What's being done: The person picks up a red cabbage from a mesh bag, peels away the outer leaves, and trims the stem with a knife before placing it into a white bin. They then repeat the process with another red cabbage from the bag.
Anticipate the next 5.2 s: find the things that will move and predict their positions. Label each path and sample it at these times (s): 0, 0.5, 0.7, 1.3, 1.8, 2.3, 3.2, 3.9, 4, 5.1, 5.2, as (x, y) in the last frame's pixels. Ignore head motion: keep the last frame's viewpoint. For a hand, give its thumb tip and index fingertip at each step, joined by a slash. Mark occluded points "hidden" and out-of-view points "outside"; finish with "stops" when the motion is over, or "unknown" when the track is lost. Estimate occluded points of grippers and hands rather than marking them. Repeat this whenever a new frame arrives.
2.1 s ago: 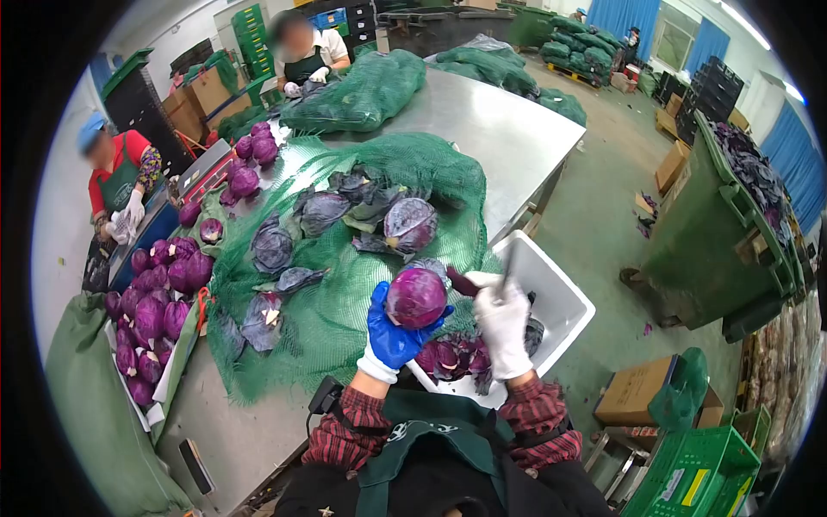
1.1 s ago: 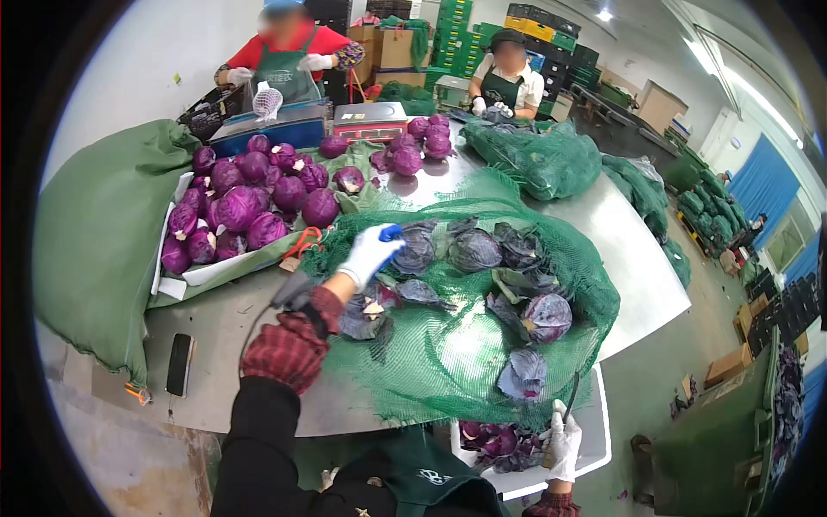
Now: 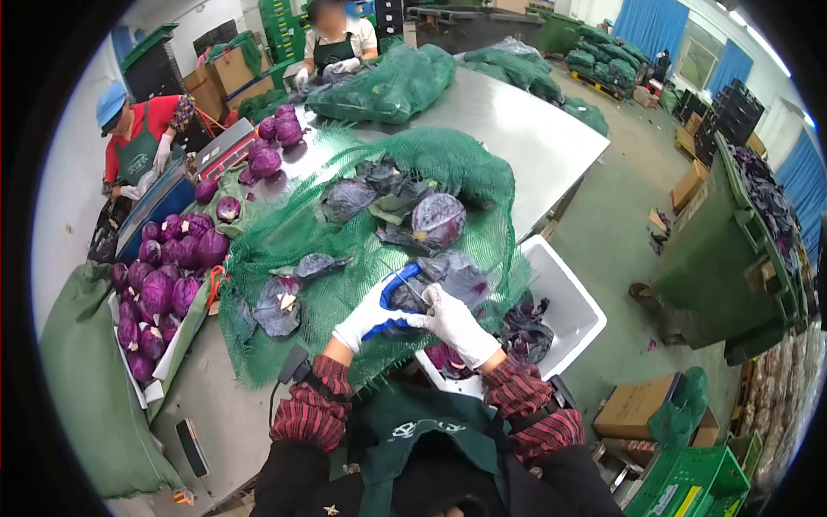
knife: (416, 293) (470, 256) (490, 242) (510, 251) (441, 292) (435, 282) (471, 260) (455, 260) (462, 262) (441, 290) (444, 295)
red cabbage: (406, 299) (405, 289) (405, 290) (406, 293) (405, 288) (412, 284) (433, 284) (436, 294) (435, 295) (416, 284) (416, 285)
left hand: (414, 319)/(415, 270) (408, 305)/(412, 257) (400, 304)/(406, 257) (409, 303)/(396, 263) (411, 288)/(397, 255) (420, 293)/(401, 257) (403, 269)/(423, 250) (447, 313)/(439, 268) (442, 320)/(439, 273) (404, 270)/(411, 253) (403, 270)/(408, 256)
right hand: (406, 312)/(424, 298) (418, 291)/(425, 290) (483, 258)/(486, 261) (490, 266)/(490, 272) (446, 315)/(447, 316) (434, 304)/(436, 305) (471, 280)/(461, 278) (463, 278)/(460, 285) (468, 274)/(467, 286) (448, 315)/(452, 298) (450, 318)/(453, 303)

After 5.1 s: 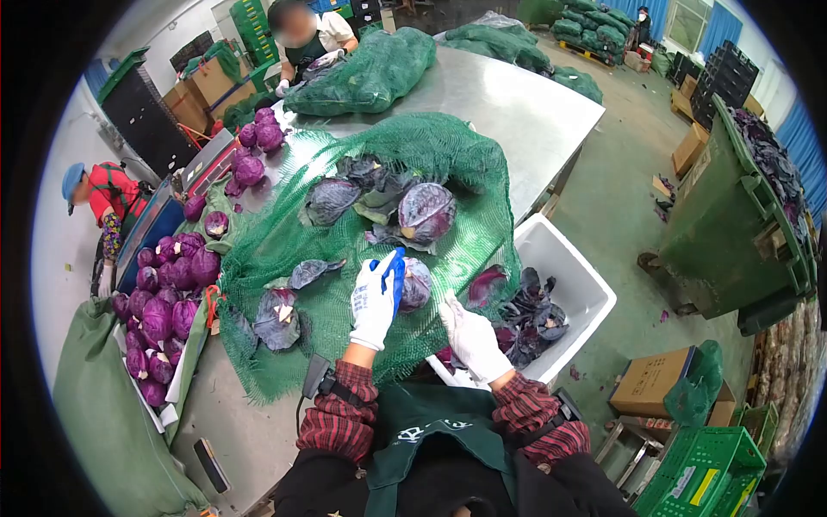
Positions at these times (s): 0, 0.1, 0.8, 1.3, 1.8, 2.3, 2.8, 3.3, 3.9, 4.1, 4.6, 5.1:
knife: (435, 288) (439, 292) (445, 252) (438, 265) (431, 278) (463, 268) hidden hidden hidden hidden (453, 258) (471, 266)
red cabbage: (408, 284) (408, 284) (413, 294) (413, 296) (410, 305) (409, 310) (424, 321) (416, 289) (412, 287) (416, 294) (418, 300) (430, 294)
left hand: (393, 271)/(398, 252) (392, 271)/(396, 255) (415, 287)/(406, 267) (407, 295)/(405, 273) (420, 304)/(402, 271) (410, 315)/(399, 264) (428, 339)/(424, 269) (391, 287)/(404, 270) (388, 294)/(391, 270) (370, 287)/(387, 257) (410, 307)/(396, 264) (382, 288)/(425, 272)
right hand: (444, 314)/(448, 295) (447, 316)/(450, 300) (448, 277)/(452, 274) (432, 285)/(439, 282) (427, 309)/(429, 316) (446, 294)/(457, 266) (451, 298)/(454, 296) (418, 315)/(459, 280) (411, 321)/(458, 273) (415, 329)/(461, 255) (464, 286)/(460, 271) (448, 295)/(457, 269)

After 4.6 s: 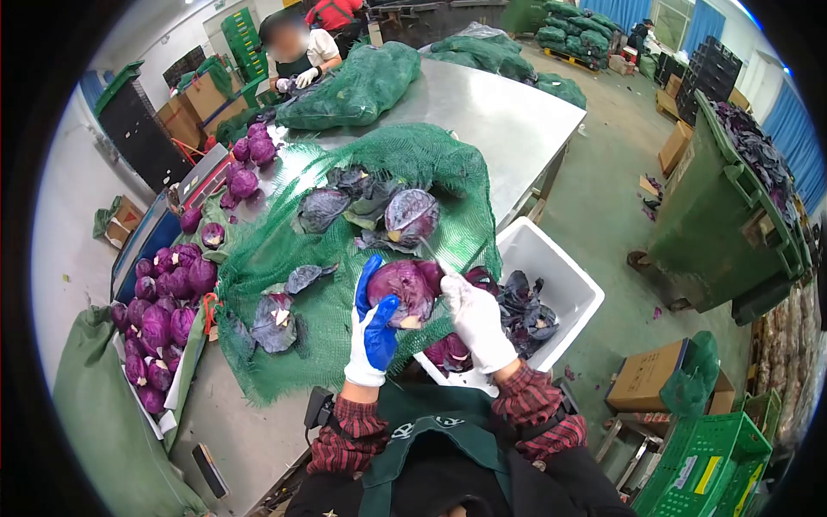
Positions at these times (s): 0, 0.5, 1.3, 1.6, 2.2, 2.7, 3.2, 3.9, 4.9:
knife: (434, 255) (451, 261) (462, 246) (527, 249) (458, 302) (437, 356) (474, 283) (416, 262) hidden
red cabbage: (402, 293) (413, 288) (424, 316) (391, 314) (187, 281) hidden hidden hidden hidden
red cabbage: (411, 217) (411, 217) (411, 217) (411, 217) (411, 217) (411, 217) (406, 221) (388, 306) (405, 289)
left hand: (394, 299)/(381, 261) (368, 284)/(409, 269) (402, 296)/(429, 283) (364, 297)/(396, 281) (168, 291)/(179, 269) (342, 232)/(342, 214) (403, 212)/(393, 190) (389, 318)/(370, 276) (413, 271)/(395, 255)
right hand: (444, 279)/(441, 267) (429, 287)/(439, 266) (444, 273)/(445, 282) (497, 266)/(501, 257) (448, 323)/(443, 332) (424, 379)/(422, 380) (456, 307)/(453, 303) (408, 281)/(409, 295) (437, 306)/(439, 303)

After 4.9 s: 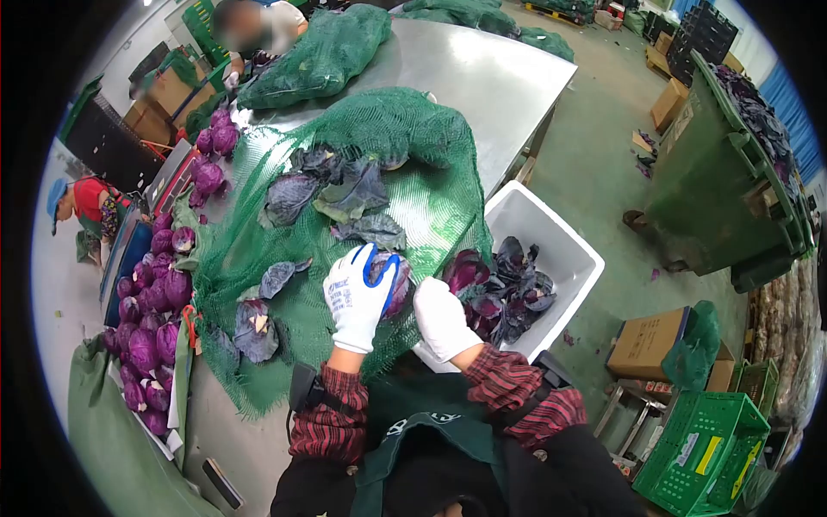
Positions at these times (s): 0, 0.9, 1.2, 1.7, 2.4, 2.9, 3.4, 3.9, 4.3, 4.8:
knife: hidden (383, 240) (455, 214) (402, 282) (446, 248) (470, 230) (398, 289) (424, 285) (425, 227) (448, 230)
red cabbage: (385, 283) (369, 290) (398, 292) (365, 282) (383, 284) (364, 284) (375, 275) (378, 272) (389, 282) (385, 287)
left hand: (391, 266)/(370, 248) (369, 293)/(351, 258) (399, 300)/(391, 264) (338, 266)/(343, 248) (378, 271)/(367, 249) (339, 274)/(334, 253) (349, 261)/(345, 249) (353, 253)/(350, 237) (384, 273)/(373, 249) (392, 293)/(368, 260)
right hand: (423, 300)/(425, 296) (377, 266)/(386, 263) (446, 236)/(451, 245) (420, 295)/(433, 288) (399, 273)/(413, 256) (461, 239)/(473, 246) (413, 313)/(421, 297) (441, 308)/(453, 285) (423, 257)/(431, 252) (402, 276)/(422, 251)

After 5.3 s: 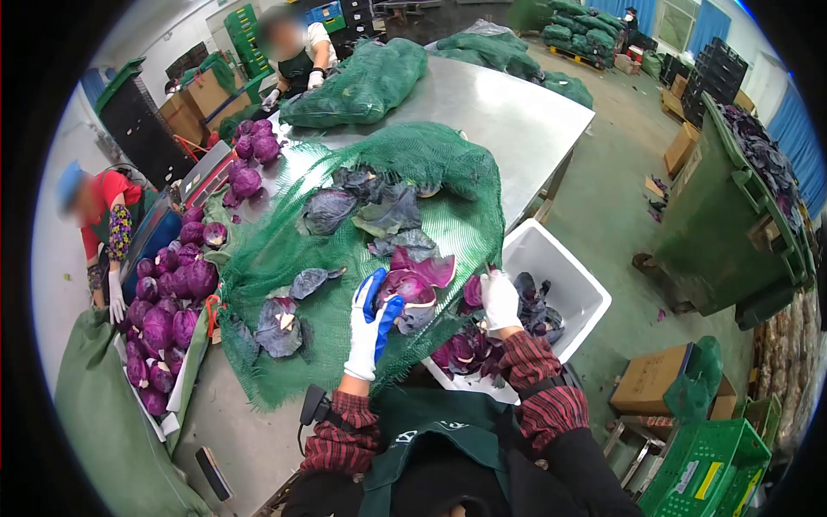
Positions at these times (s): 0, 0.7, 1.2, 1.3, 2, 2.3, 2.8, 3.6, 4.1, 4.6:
knife: (488, 258) (470, 245) (475, 256) (457, 253) (449, 271) (426, 299) (432, 294) (468, 249) (424, 273) (447, 266)
red cabbage: (407, 300) (424, 287) (424, 296) (423, 298) (406, 294) (405, 293) (410, 294) (397, 302) (407, 309) (423, 302)
left hand: (396, 300)/(380, 272) (422, 271)/(421, 251) (425, 290)/(417, 266) (430, 289)/(421, 262) (401, 277)/(396, 258) (387, 273)/(387, 258) (390, 278)/(389, 258) (382, 289)/(374, 270) (402, 299)/(385, 278) (408, 300)/(402, 282)
right hand: (478, 272)/(487, 276) (457, 269)/(456, 280) (451, 273)/(451, 287) (444, 271)/(444, 282) (456, 298)/(457, 290) (442, 321)/(447, 329) (436, 315)/(446, 294) (461, 269)/(471, 271) (430, 288)/(439, 295) (448, 280)/(444, 297)

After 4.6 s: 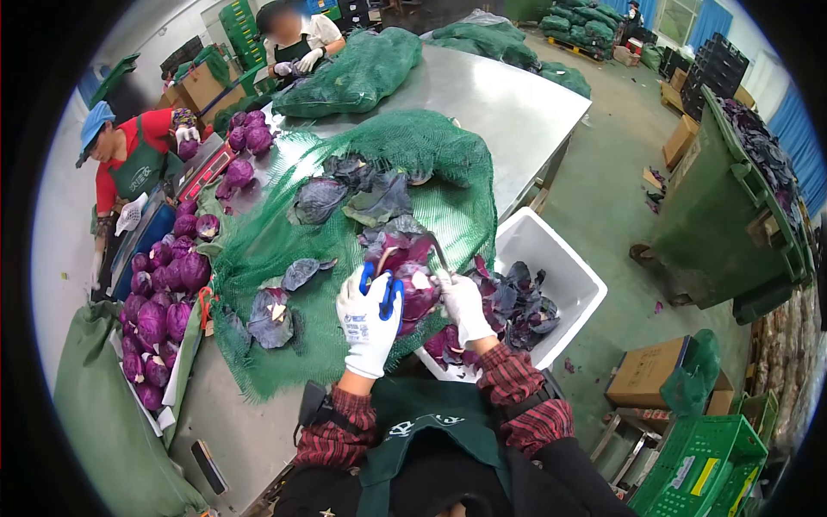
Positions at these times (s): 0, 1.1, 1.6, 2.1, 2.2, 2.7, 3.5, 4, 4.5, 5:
knife: (438, 255) (461, 263) (450, 272) (422, 255) (415, 265) (448, 247) (419, 258) (458, 241) (435, 257) (500, 257)
red cabbage: (412, 291) (384, 285) (387, 288) (390, 298) (386, 300) (389, 283) (395, 286) (399, 298) (371, 305) (353, 281)
left hand: (397, 288)/(390, 270) (389, 304)/(368, 258) (391, 311)/(379, 258) (392, 313)/(370, 269) (394, 302)/(367, 268) (386, 289)/(375, 252) (400, 276)/(394, 245) (407, 306)/(404, 258) (350, 310)/(354, 275) (316, 291)/(357, 268)
right hand: (439, 268)/(435, 286) (439, 293)/(459, 281) (447, 299)/(445, 302) (407, 277)/(411, 289) (408, 281)/(414, 288) (423, 278)/(444, 254) (416, 285)/(421, 286) (452, 265)/(455, 267) (422, 282)/(437, 273) (470, 281)/(506, 246)

